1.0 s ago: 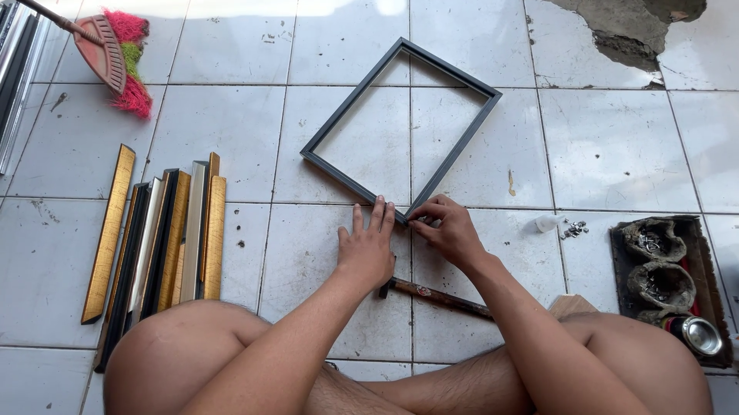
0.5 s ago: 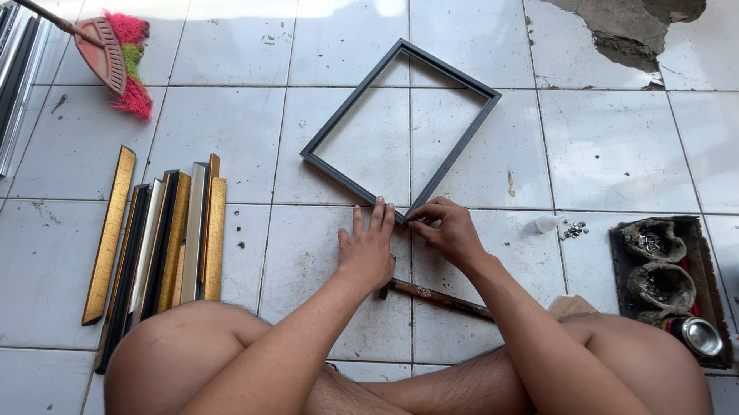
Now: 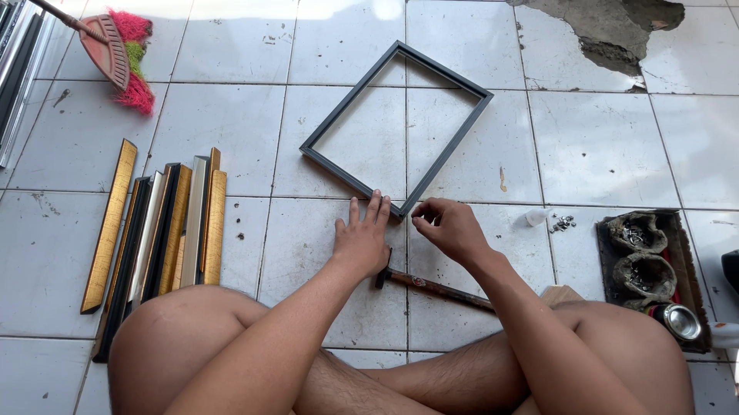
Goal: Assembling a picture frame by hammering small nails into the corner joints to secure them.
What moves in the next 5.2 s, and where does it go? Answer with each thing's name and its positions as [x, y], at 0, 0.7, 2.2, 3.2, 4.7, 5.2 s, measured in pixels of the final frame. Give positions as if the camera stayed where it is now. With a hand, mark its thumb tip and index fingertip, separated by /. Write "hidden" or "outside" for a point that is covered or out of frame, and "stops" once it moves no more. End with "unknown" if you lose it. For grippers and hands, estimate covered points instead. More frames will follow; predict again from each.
dark gray picture frame: [397, 128] [397, 128] [397, 128] [397, 128] [379, 153] [360, 166]
small hammer with brown handle: [433, 288] [457, 241] [428, 236] [435, 221] [422, 295] [424, 294]
left hand: [381, 245]/[384, 199] [382, 244]/[378, 201] [375, 237]/[392, 207] [373, 237]/[392, 208] [339, 218]/[354, 184] [356, 225]/[357, 213]
right hand: [417, 224]/[416, 217] [461, 258]/[451, 250] [433, 243]/[417, 210] [434, 232]/[427, 195] [418, 279]/[420, 277] [423, 263]/[432, 270]

